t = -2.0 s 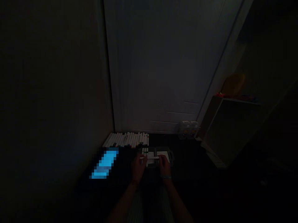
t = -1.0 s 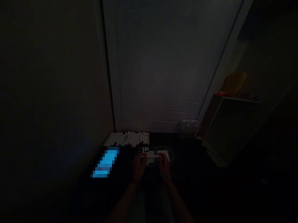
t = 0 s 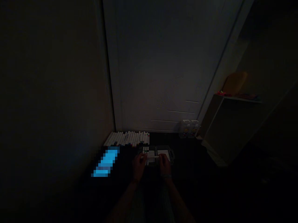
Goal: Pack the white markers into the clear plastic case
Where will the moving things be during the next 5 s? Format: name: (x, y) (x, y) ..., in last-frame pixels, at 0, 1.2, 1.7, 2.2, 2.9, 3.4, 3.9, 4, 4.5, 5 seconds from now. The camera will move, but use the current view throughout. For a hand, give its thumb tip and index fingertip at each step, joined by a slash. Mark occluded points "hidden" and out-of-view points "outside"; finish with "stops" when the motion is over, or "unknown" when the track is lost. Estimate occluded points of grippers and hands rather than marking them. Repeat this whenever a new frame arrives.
left hand: (146, 155)/(147, 156) (146, 156)/(146, 154) (147, 156)/(147, 155) (146, 155)/(146, 154) (145, 155)/(146, 154) (146, 155)/(145, 154) (146, 155)/(146, 154) (146, 155)/(146, 154) (144, 155)/(143, 154) (152, 160)/(152, 158)
right hand: (162, 157)/(159, 156) (162, 157)/(159, 155) (162, 156)/(160, 156) (162, 157)/(160, 154) (161, 157)/(159, 156) (162, 156)/(160, 154) (162, 157)/(160, 154) (162, 157)/(160, 155) (155, 161)/(152, 156) (155, 161)/(152, 157)

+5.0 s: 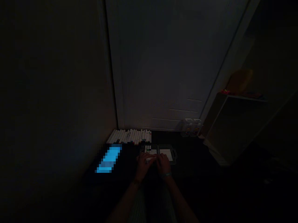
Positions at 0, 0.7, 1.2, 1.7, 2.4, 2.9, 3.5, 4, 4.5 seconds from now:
white marker: (151, 159) (155, 160) (162, 149) (157, 150) (156, 156) (156, 159) stops
right hand: (157, 159)/(154, 155) (156, 162)/(153, 158) (159, 157)/(156, 157) (158, 158)/(160, 150) (159, 158)/(158, 151) (155, 161)/(154, 157) stops

